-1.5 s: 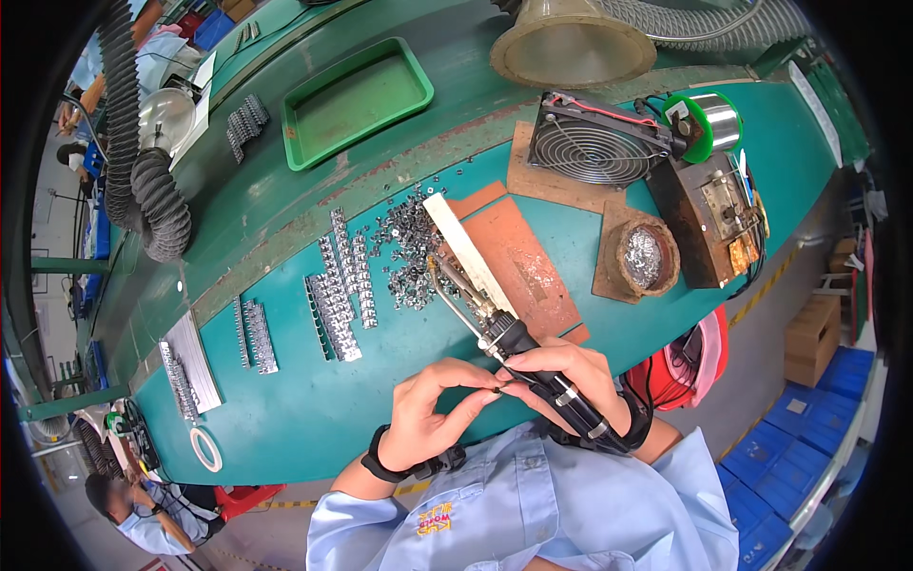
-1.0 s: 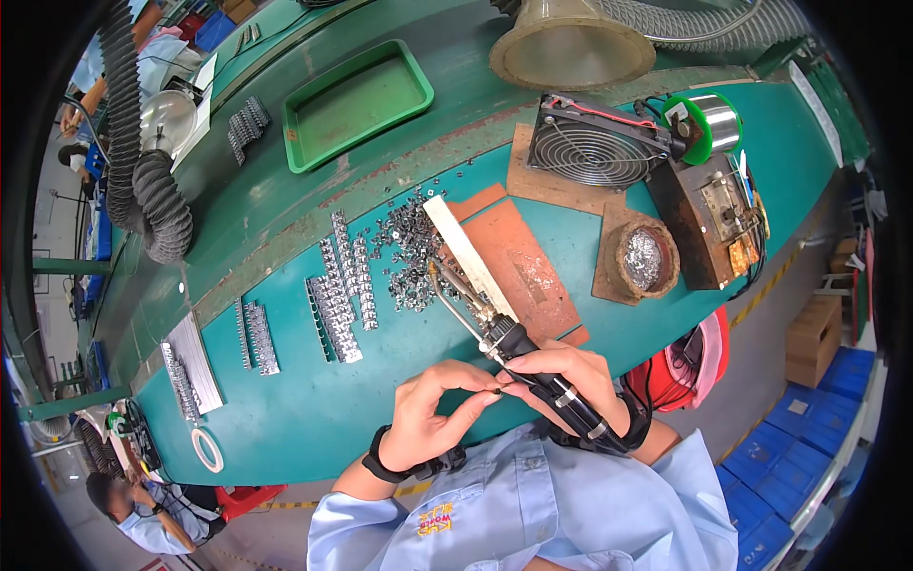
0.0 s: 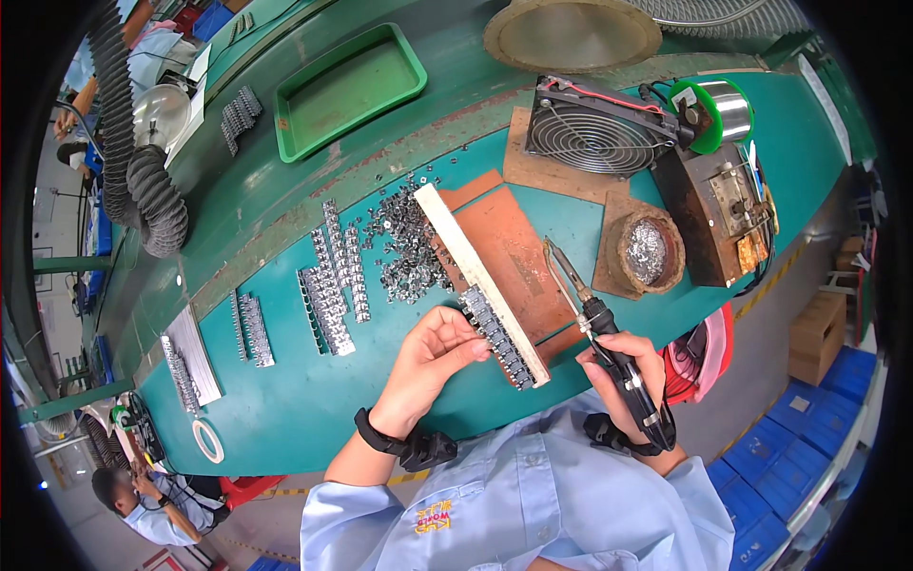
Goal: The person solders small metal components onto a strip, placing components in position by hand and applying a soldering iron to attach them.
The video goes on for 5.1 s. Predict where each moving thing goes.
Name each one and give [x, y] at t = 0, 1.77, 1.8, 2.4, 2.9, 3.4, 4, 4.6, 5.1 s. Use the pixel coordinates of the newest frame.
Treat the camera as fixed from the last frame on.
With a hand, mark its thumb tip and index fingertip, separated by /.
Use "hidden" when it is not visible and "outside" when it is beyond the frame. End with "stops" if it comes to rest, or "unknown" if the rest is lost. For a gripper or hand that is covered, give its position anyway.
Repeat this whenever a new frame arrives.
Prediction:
black soldering iron: [603, 328] [582, 395] [582, 395] [604, 392] [683, 339] [601, 308] stops
small metal component: hidden hidden hidden hidden hidden hidden [386, 289] [461, 331] [492, 353]
left hand: [481, 345]/[469, 333] [483, 344]/[468, 333] [482, 344]/[468, 333] [482, 344]/[469, 334] [480, 341]/[470, 331] [374, 302]/[366, 302] [383, 297]/[380, 293] [454, 334]/[457, 326] [484, 354]/[481, 344]
right hand: [588, 367]/[604, 340] [586, 427]/[589, 382] [586, 427]/[588, 382] [596, 423]/[612, 381] [662, 362]/[691, 344] [598, 333]/[627, 308] [593, 331]/[618, 309] [595, 331]/[619, 308] [596, 339]/[620, 311]

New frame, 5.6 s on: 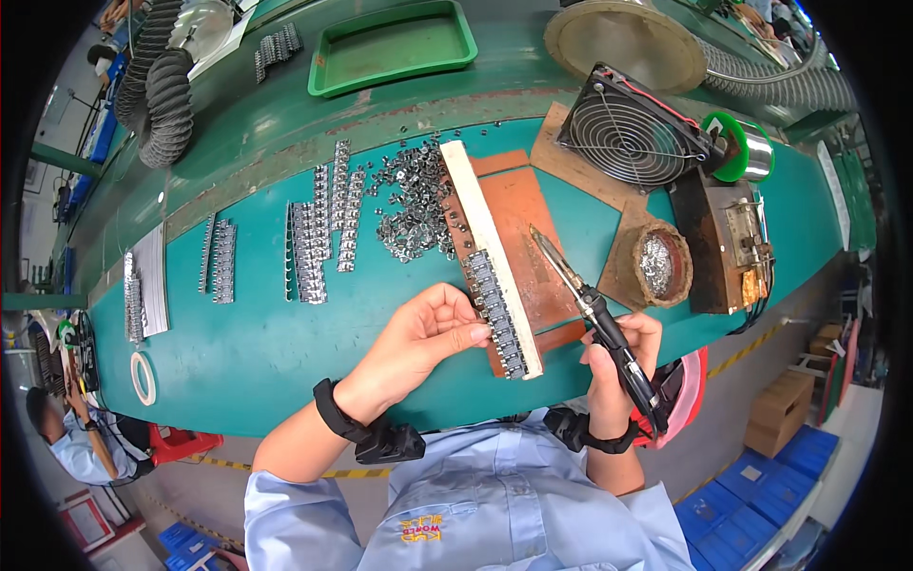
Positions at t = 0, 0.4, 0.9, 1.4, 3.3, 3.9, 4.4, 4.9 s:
black soldering iron: [599, 317] [595, 321] [593, 322] [601, 400] [579, 415] [609, 341] stops
left hand: [481, 329]/[473, 318] [477, 331]/[470, 317] [475, 331]/[468, 313] [479, 332]/[467, 318] [481, 333]/[462, 321] [480, 331]/[467, 321] [390, 264]/[385, 256] [403, 269]/[396, 260]
right hand: [592, 346]/[622, 319] [585, 356]/[618, 324] [584, 361]/[619, 327] [591, 433]/[621, 391] [572, 454]/[597, 412] [591, 376]/[623, 340] stops

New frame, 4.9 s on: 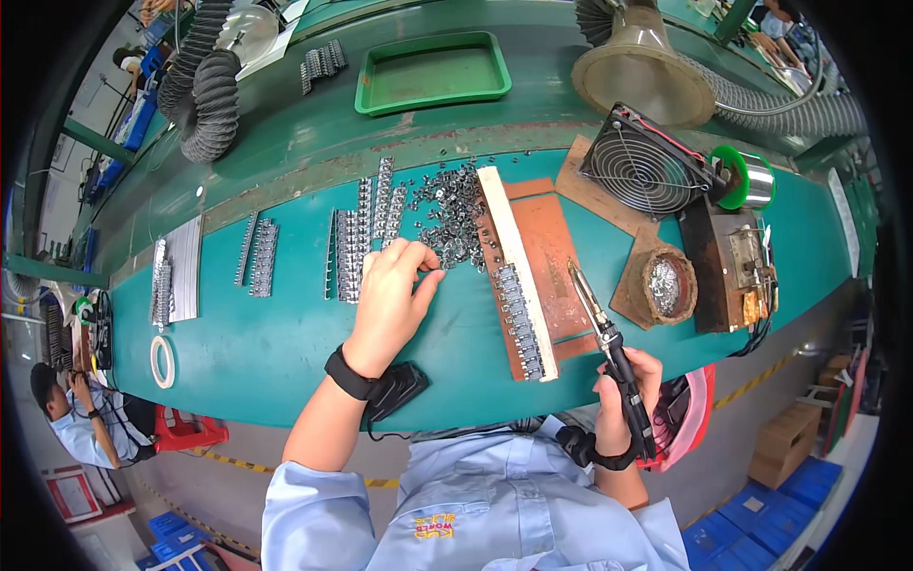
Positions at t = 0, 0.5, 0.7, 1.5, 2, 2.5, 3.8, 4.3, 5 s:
black soldering iron: [615, 354] [613, 354] [612, 352] [604, 356] [616, 368] [593, 423] [591, 425] [619, 334] [612, 340]
small metal component: [441, 270] [497, 337] [513, 349] [509, 347] [507, 349] [514, 350] [515, 348] [516, 349] hidden
left hand: [437, 278]/[432, 269] [488, 334]/[483, 323] [505, 348]/[500, 333] [503, 347]/[493, 333] [499, 346]/[492, 333] [505, 348]/[493, 337] [507, 348]/[494, 338] [508, 348]/[492, 340] [442, 275]/[438, 267]
right hand: [603, 378]/[627, 349] [600, 379]/[625, 350] [597, 382]/[624, 351] [586, 382]/[618, 356] [598, 396]/[627, 368] [581, 454]/[611, 420] [582, 455]/[608, 422] [609, 364]/[630, 338] [599, 366]/[622, 340]

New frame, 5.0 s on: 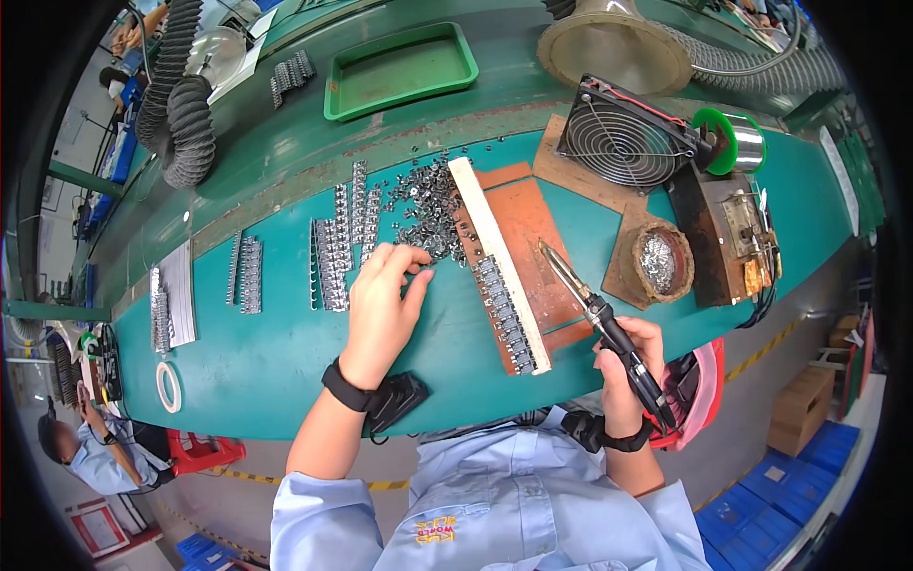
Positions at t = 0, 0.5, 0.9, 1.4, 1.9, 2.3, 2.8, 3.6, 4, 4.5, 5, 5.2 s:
black soldering iron: [606, 324] [605, 324] [604, 323] [603, 323] [584, 351] [550, 354] [548, 359] [613, 314] [608, 313] stops
small metal component: [431, 266] [421, 263] [484, 338] [499, 358] [505, 379] [511, 399] [510, 403] [502, 354] stops
left hand: [425, 275]/[420, 267] [419, 271]/[409, 266] [474, 339]/[487, 336] [490, 362]/[497, 354] [495, 385]/[493, 370] [495, 405]/[489, 386] [496, 408]/[481, 399] [493, 357]/[475, 345] stops
right hand: [595, 353]/[617, 323] [598, 353]/[617, 319] [597, 351]/[616, 317] [596, 352]/[617, 319] [564, 384]/[586, 345] [520, 405]/[543, 372] [518, 404]/[546, 383] [588, 344]/[607, 322] [583, 345]/[604, 323] stops

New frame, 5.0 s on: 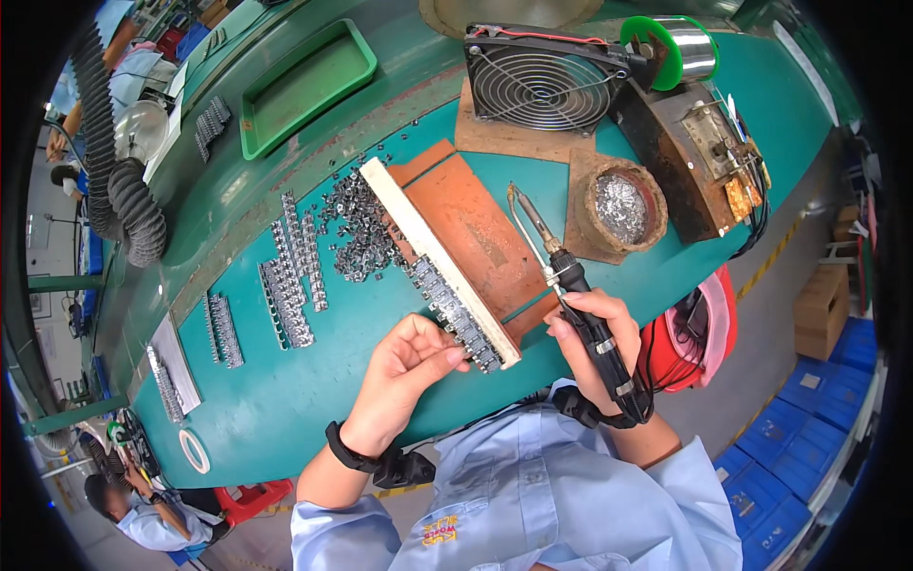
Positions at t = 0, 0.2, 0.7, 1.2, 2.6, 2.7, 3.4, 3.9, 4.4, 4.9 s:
black soldering iron: [573, 283] [571, 283] [569, 285] [568, 285] [575, 400] [575, 400] [579, 402] [584, 286] stops
right hand: [557, 325]/[570, 298] [557, 324]/[570, 299] [556, 325]/[566, 301] [555, 323]/[563, 300] [577, 438]/[581, 393] [579, 437]/[583, 392] [581, 439]/[586, 393] [572, 324]/[595, 267] [575, 324]/[603, 285] [573, 325]/[599, 285]

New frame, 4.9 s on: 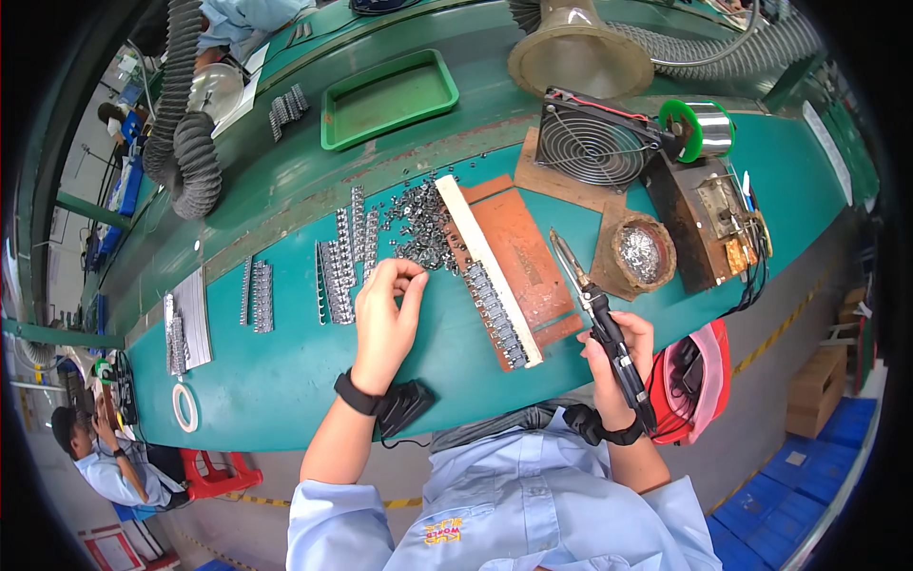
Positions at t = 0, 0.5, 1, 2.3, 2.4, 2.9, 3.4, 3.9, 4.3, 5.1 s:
black soldering iron: [601, 317] [599, 312] [597, 315] [601, 417] [599, 418] [595, 413] [601, 414] [600, 413] [620, 305] [610, 297]
small metal component: [427, 273] [496, 361] [497, 361] [505, 362] [508, 362] [510, 361] [512, 360] [511, 360] [511, 360] hidden
left hand: [425, 283]/[419, 278] [488, 362]/[487, 344] [491, 360]/[481, 336] [495, 361]/[486, 335] [497, 360]/[487, 336] [501, 361]/[491, 337] [502, 359]/[491, 337] [501, 361]/[491, 337] [502, 360]/[492, 336] [411, 285]/[405, 278]
right hand: [587, 343]/[613, 313] [587, 343]/[611, 315] [584, 347]/[609, 317] [597, 448]/[620, 407] [592, 451]/[615, 411] [592, 443]/[612, 409] [602, 446]/[622, 407] [602, 446]/[620, 403] [613, 336]/[628, 298] [603, 323]/[618, 289]

